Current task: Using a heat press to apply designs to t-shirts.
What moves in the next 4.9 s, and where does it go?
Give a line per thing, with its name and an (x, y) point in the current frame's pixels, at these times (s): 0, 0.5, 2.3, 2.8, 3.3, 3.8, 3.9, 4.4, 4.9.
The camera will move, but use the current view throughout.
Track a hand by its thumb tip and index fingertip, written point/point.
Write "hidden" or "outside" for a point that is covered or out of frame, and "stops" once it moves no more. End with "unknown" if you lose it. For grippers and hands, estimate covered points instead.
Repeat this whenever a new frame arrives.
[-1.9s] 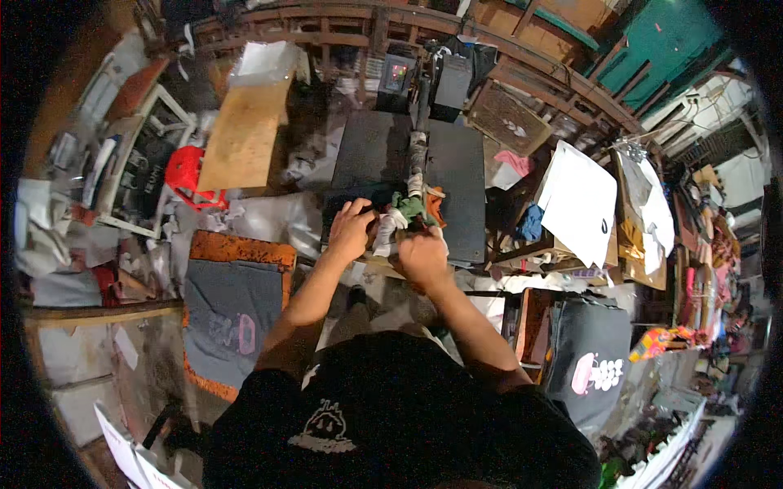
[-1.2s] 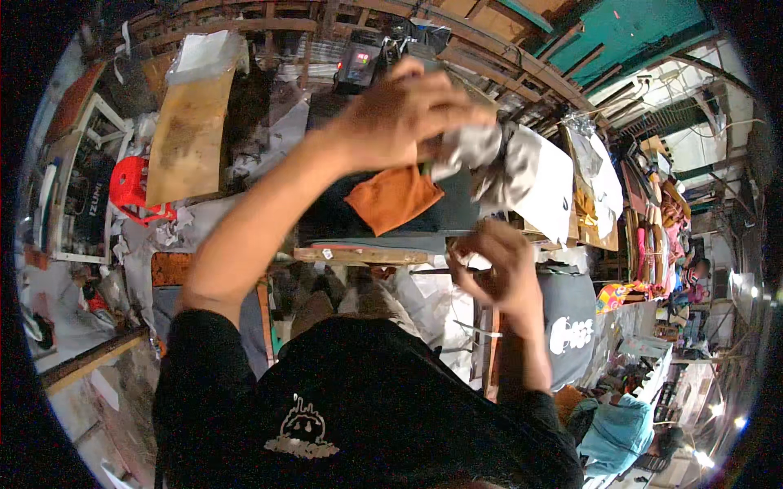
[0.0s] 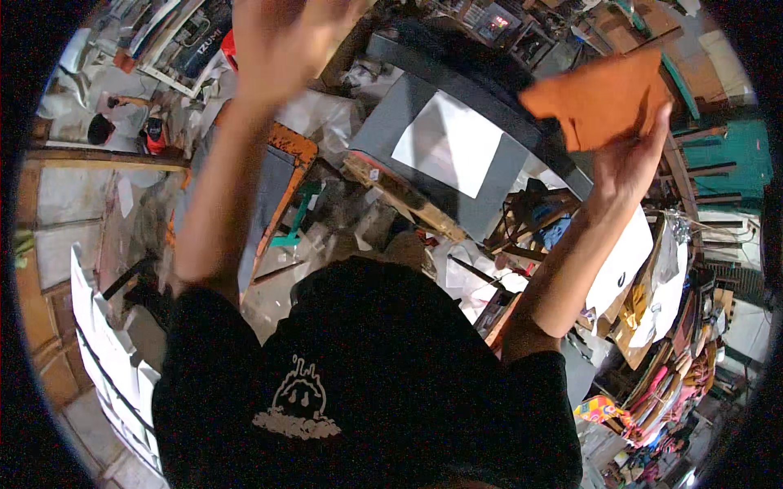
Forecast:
orange cloth: (599, 100) (449, 210) (429, 163) (632, 114) (518, 74) stops
gray printed shirt panel: (440, 153) (440, 153) (440, 153) (441, 157) (451, 157) (464, 164) (463, 161) (439, 174) (480, 405)
white cover sheet: (448, 143) (448, 143) (448, 143) (448, 143) (448, 143) (450, 150) (450, 149) (449, 172) (484, 407)
left hand: (343, 17)/outside (374, 223)/(377, 203) (330, 263)/(329, 254) (343, 152)/(348, 134) (346, 158)/(351, 148) (351, 152)/(353, 145) (348, 145)/(350, 138) (332, 150)/(339, 140) (513, 228)/(528, 234)
right hand: (663, 107)/(639, 74) (449, 213)/(455, 199) (405, 171)/(407, 159) (693, 147)/(667, 111) (521, 243)/(515, 212) (472, 233)/(475, 226) (475, 234)/(479, 227) (489, 288)/(494, 282) (474, 479)/(483, 478)

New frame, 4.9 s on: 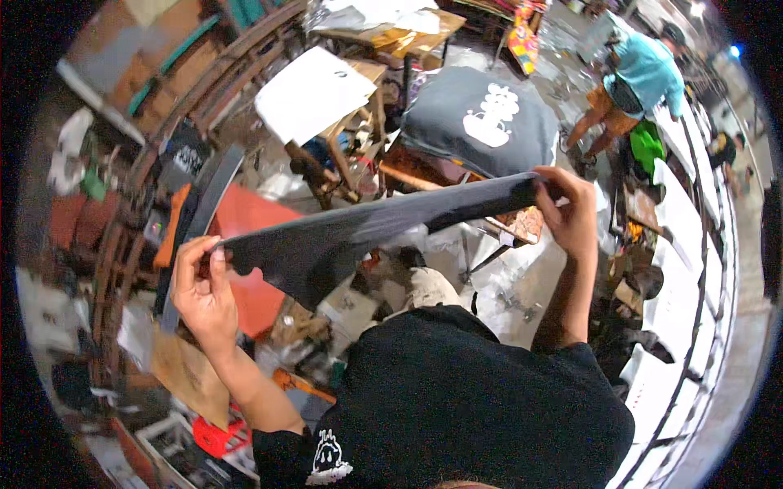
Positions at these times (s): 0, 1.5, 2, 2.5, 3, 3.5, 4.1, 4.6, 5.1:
gray printed shirt panel: (367, 232) (498, 95) (498, 111) (490, 123) (487, 128) (474, 129) stops
white cover sheet: (379, 224) (504, 86) (504, 97) (499, 110) (495, 115) stops
gray printed shirt panel: (310, 444) (310, 444) (310, 444) (310, 444) (310, 444) (310, 444) (310, 444) (324, 466) (318, 473)
left hand: (212, 250)/(212, 240) (421, 79)/(417, 79) (409, 102)/(406, 101) (410, 131)/(405, 132) (406, 136)/(399, 139) (383, 271)/(380, 274) (339, 377)/(343, 377) (309, 390)/(303, 398) (302, 394)/(305, 391)
right hand: (541, 185)/(539, 174) (578, 154)/(575, 153) (570, 175)/(569, 174) (542, 202)/(543, 202) (533, 212)/(533, 209) (465, 184)/(464, 176) (423, 226)/(421, 226) (601, 121)/(598, 125) (353, 312)/(349, 309)

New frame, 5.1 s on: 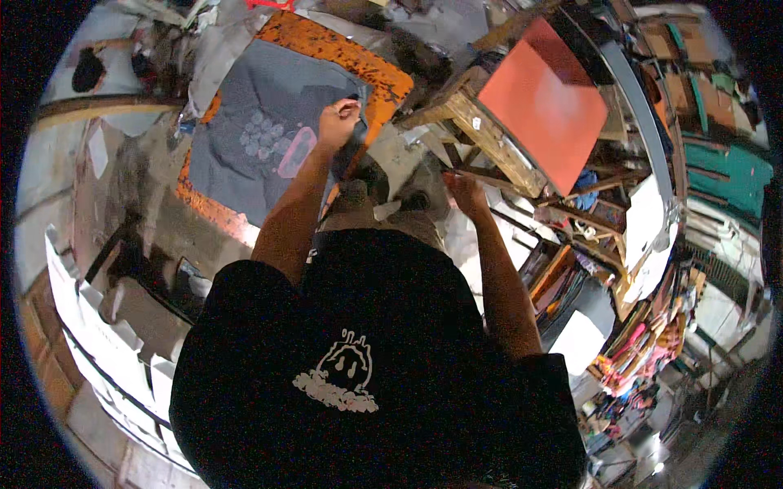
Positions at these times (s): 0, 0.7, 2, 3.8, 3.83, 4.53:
gray printed shirt panel: (272, 137) (266, 140) (210, 192) (609, 356) (611, 361) (612, 181)
left hand: (359, 104)/(360, 106) (300, 115)/(307, 117) (142, 209)/(137, 199) (459, 225)/(474, 216) (453, 222)/(468, 210) (604, 4)/outside
right hand: (447, 184)/(448, 179) (383, 84)/(394, 80) (257, 198)/(274, 186) (618, 329)/(624, 329) (619, 333)/(626, 334) (685, 216)/(681, 215)

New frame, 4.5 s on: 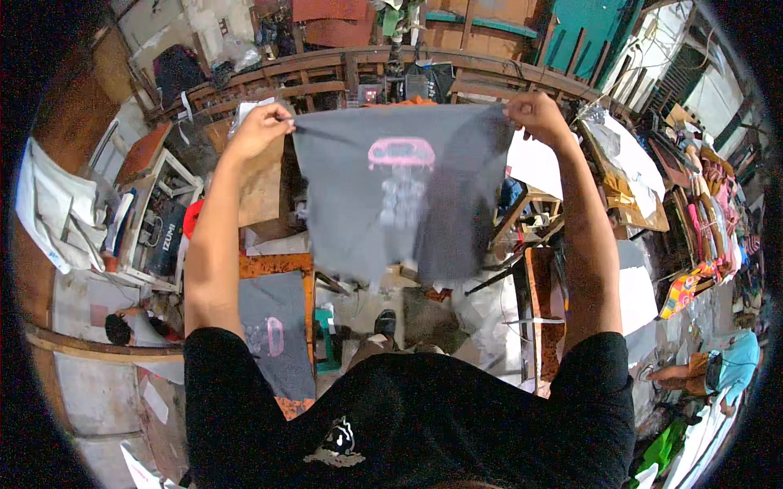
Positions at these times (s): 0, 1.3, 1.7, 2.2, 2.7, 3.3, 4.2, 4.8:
white cover sheet: (536, 165) (536, 165) (536, 165) (536, 165) (544, 157) (523, 195) (392, 195) (403, 195)
left hand: (289, 125)/(288, 124) (325, 229)/(322, 224) (339, 269)/(333, 258) (367, 262)/(363, 246) (376, 311)/(379, 304) (486, 189)/(483, 200) (366, 185)/(359, 190) (399, 218)/(393, 194)
right hand: (508, 112)/(512, 116) (472, 219)/(474, 215) (466, 215)/(471, 211) (421, 269)/(422, 256) (568, 200)/(556, 212) (525, 239)/(521, 241) (423, 215)/(432, 216) (427, 222)/(430, 218)

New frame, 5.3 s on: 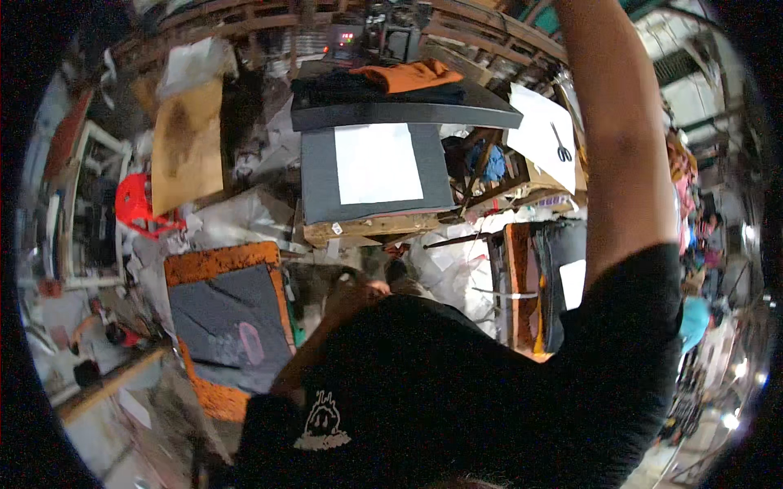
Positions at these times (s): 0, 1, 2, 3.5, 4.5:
black heat press lid with wrapped lever: (388, 123) (369, 147) stops
white cover sheet: (573, 284) (573, 284) (586, 281) (591, 228) (540, 145)
left hand: (381, 292)/(385, 283) (328, 344)/(335, 343) (535, 285)/(539, 273) (595, 195)/(586, 191) (464, 120)/(455, 119)

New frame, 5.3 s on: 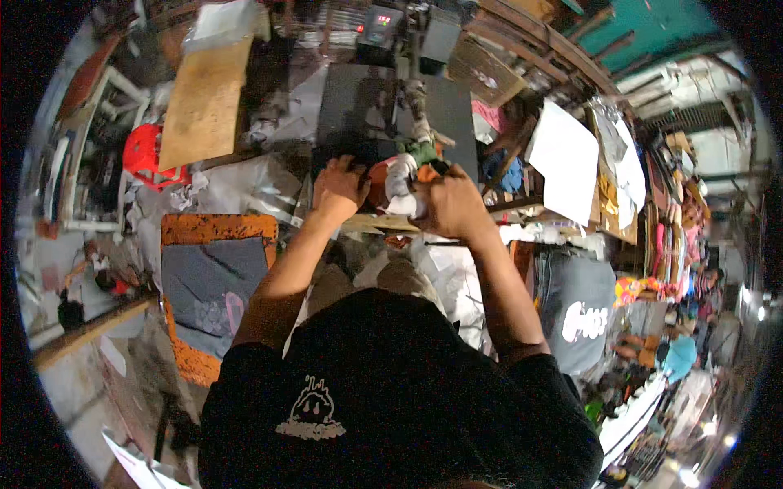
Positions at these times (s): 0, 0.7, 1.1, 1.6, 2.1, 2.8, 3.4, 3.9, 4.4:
black heat press lid with wrapped lever: (398, 134) (413, 114) (382, 92) (388, 85) (419, 96) stops
orange cloth: (385, 183) (381, 130) (371, 83) (447, 21) (681, 199) (390, 174) (399, 198) (388, 190) (361, 234)
left hand: (358, 189)/(363, 160) (410, 30)/outside outside outside (230, 217)/(230, 197) (288, 357)/(290, 350) (320, 390)/(325, 386) (324, 365)/(320, 363) (327, 302)/(321, 297)
right hand: (419, 215)/(420, 188) (405, 160)/(398, 146) (394, 105)/(389, 89) (497, 46)/(486, 33) (680, 209)/(694, 207) (391, 179)/(388, 159) (389, 207)/(379, 182) (371, 207)/(360, 183) (370, 229)/(363, 221)

